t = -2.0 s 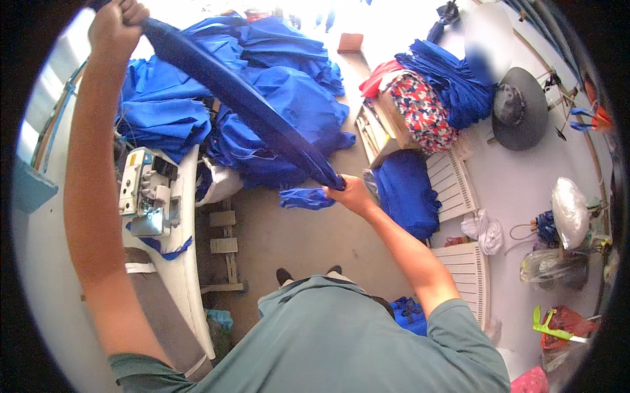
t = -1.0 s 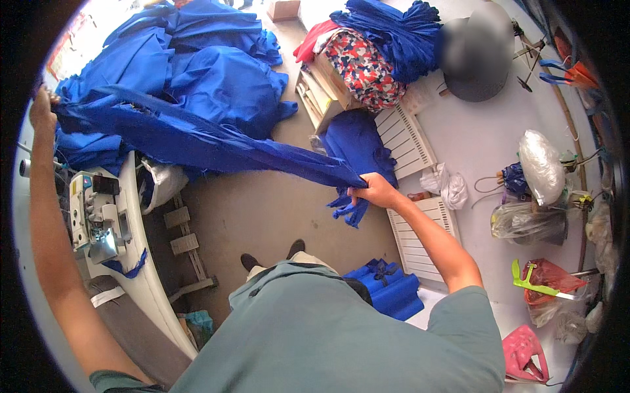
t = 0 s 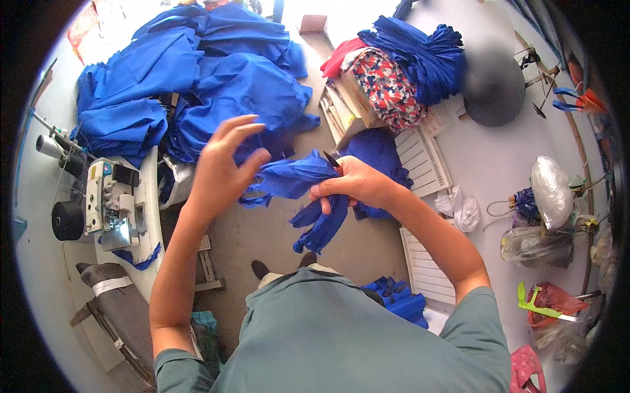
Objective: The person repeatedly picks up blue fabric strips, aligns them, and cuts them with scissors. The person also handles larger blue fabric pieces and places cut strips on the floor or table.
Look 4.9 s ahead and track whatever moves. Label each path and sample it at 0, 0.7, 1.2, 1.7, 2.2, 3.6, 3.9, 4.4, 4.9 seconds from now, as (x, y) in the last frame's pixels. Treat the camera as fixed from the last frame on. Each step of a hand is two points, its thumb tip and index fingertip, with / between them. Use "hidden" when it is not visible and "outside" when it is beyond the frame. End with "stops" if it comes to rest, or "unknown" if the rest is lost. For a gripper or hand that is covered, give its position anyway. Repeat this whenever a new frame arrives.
bunch of blue fabric strips: (300, 182) (287, 180) (301, 206) (299, 203) (292, 200) (292, 194) (290, 183) (292, 197) (269, 216)
red and black thread snips: (333, 162) (328, 187) (311, 186) (316, 183) hidden hidden (333, 164) (323, 172) (290, 221)
left hand: (271, 168)/(259, 124) (261, 165)/(267, 166) (291, 230)/(307, 177) (291, 216)/(294, 211) (277, 187)/(294, 215) (280, 205)/(277, 218) (264, 196)/(268, 208) (272, 213)/(275, 222) (266, 205)/(268, 214)
right hand: (318, 191)/(316, 199) (319, 214)/(318, 211) (310, 222)/(309, 222) (312, 210)/(308, 204) (309, 202)/(299, 190) (318, 181)/(328, 177) (323, 171)/(337, 169) (317, 179)/(318, 174) (296, 210)/(287, 232)

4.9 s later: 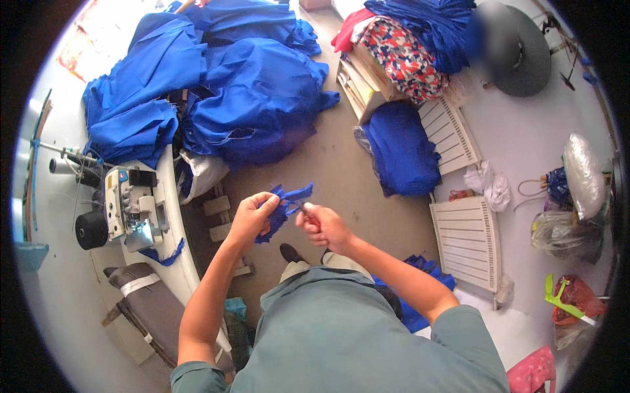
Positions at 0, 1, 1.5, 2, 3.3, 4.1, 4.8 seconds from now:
bunch of blue fabric strips: (282, 208) (292, 201) (281, 210) (280, 225) (275, 215) (283, 194) (288, 195)
left hand: (277, 197)/(281, 205) (281, 207)/(282, 213) (285, 206)/(288, 193) (289, 215)/(293, 212) (287, 214)/(288, 209) (286, 211)/(285, 190) (285, 195)/(281, 192)
right hand: (310, 200)/(302, 223) (299, 205)/(289, 227) (303, 204)/(294, 226) (304, 207)/(298, 231) (303, 203)/(297, 229) (309, 199)/(301, 220) (307, 198)/(299, 220)

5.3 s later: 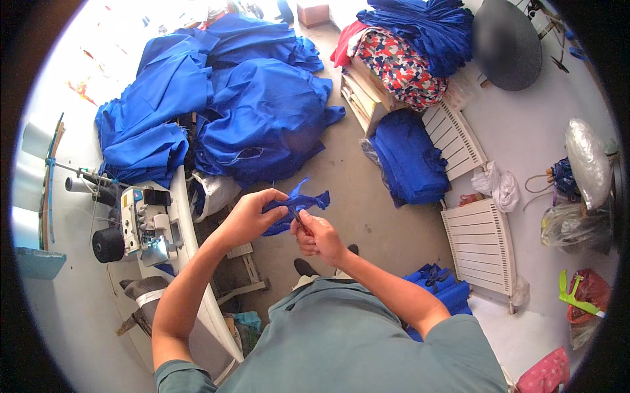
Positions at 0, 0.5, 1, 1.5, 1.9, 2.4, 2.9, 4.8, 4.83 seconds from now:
bunch of blue fabric strips: (293, 208) (290, 216) (289, 218) (289, 216) (285, 228) (284, 218) (283, 220) (267, 213) (267, 214)
left hand: (286, 211)/(286, 201) (289, 214)/(291, 203) (286, 210)/(288, 201) (293, 218)/(300, 201) (294, 221)/(295, 220) (292, 228)/(284, 227) (291, 219)/(287, 222) (269, 197)/(273, 203) (268, 197)/(271, 203)
right hand: (305, 210)/(297, 232) (306, 211)/(296, 233) (306, 211)/(295, 233) (305, 212)/(298, 235) (310, 213)/(305, 236) (304, 214)/(306, 236) (309, 211)/(311, 234) (282, 215)/(283, 207) (281, 215)/(282, 208)

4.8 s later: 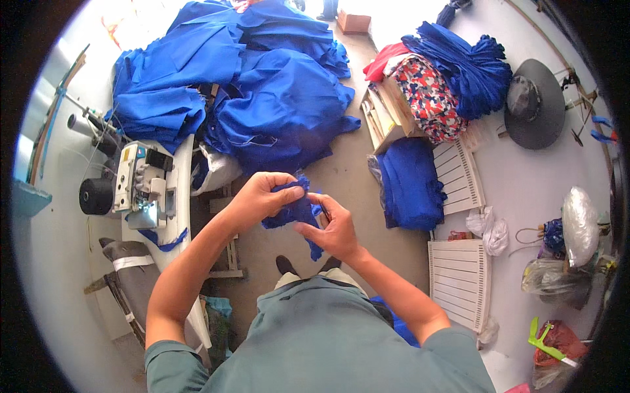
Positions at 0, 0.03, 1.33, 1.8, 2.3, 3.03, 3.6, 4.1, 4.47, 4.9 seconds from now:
bunch of blue fabric strips: (292, 206) (292, 207) (255, 143) (372, 147) (483, 182) (465, 142) (431, 166) (414, 189) (414, 189) hidden
wide blue fabric strip: hidden hidden (341, 252) (381, 272) (422, 279) (453, 172) (384, 260) (407, 237) (414, 213) (321, 217)
left hand: (301, 191)/(301, 198) (301, 191)/(300, 198) (259, 97)/(263, 98) (404, 137)/(391, 142) (529, 155)/(525, 156) (472, 124)/(472, 121) (436, 165)/(438, 160) (425, 178)/(425, 179) (404, 223)/(405, 227) (320, 236)/(319, 228)
right hand: (307, 212)/(307, 204) (305, 212)/(305, 204) (354, 226)/(353, 225) (398, 252)/(393, 252) (433, 264)/(428, 262) (447, 186)/(450, 184) (388, 266)/(386, 271) (414, 240)/(412, 242) (416, 208)/(411, 207) (322, 196)/(318, 197)

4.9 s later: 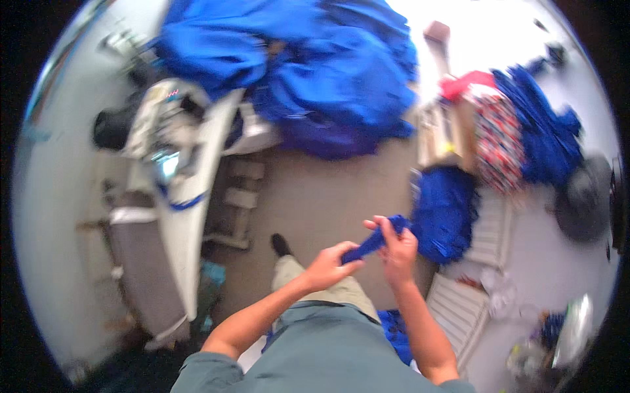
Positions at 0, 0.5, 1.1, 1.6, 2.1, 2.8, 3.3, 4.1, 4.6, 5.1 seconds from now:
wide blue fabric strip: (370, 244) (232, 239) (189, 216) (189, 169) (271, 181) (281, 123) (279, 138) (272, 90) (291, 136) (249, 230)
narrow blue fabric strip: (179, 204) (179, 204) (159, 187) (216, 180) (321, 149) (318, 134) (328, 139) (331, 136) (321, 130) (251, 190)
red and black thread snips: hidden (245, 199) (236, 213) (294, 197) (386, 174) (314, 77) (351, 75) (368, 87) (283, 114) (217, 145)
left hand: (361, 262)/(360, 251) (208, 211)/(208, 214) (182, 201)/(186, 206) (193, 160)/(204, 172) (281, 113)/(276, 132) (302, 103)/(308, 119) (293, 108)/(295, 113) (266, 77)/(270, 75) (289, 142)/(299, 123) (248, 227)/(243, 213)
right hand: (382, 223)/(375, 222) (243, 204)/(252, 199) (248, 214)/(247, 218) (230, 191)/(235, 164) (356, 171)/(357, 174) (286, 82)/(303, 86) (330, 74)/(339, 93) (351, 81)/(340, 91) (321, 77)/(310, 91) (216, 148)/(219, 165)

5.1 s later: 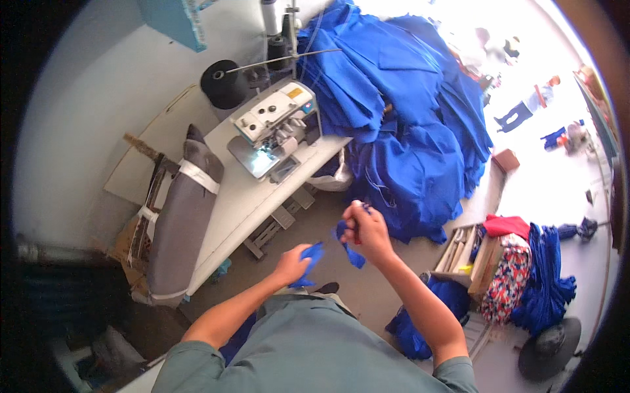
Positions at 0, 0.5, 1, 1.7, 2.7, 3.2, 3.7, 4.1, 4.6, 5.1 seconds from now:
wide blue fabric strip: (308, 263) (252, 282) (238, 267) hidden (250, 273) (235, 312) (234, 285) (309, 243) (421, 228) (449, 202)
narrow blue fabric strip: (348, 244) (223, 139) (204, 133) (242, 176) (248, 196) stops
red and black thread snips: (365, 208) (208, 85) (215, 129) (236, 208) (241, 230) (222, 238) (214, 225) (214, 225) hidden hidden
left hand: (310, 261)/(310, 247) (247, 277)/(245, 272) (234, 263)/(232, 259) (236, 269)/(235, 266) (237, 272)/(238, 269) (229, 306)/(228, 304) (226, 276)/(227, 271) (306, 239)/(306, 229) (408, 237)/(402, 235) (439, 199)/(434, 201)
right hand: (351, 202)/(345, 216) (195, 86)/(198, 104) (210, 125)/(213, 143) (234, 217)/(241, 204) (239, 224)/(242, 239) (221, 242)/(225, 249) (234, 238)/(240, 248) (314, 237)/(302, 244) (435, 216)/(430, 216) (463, 201)/(459, 200)

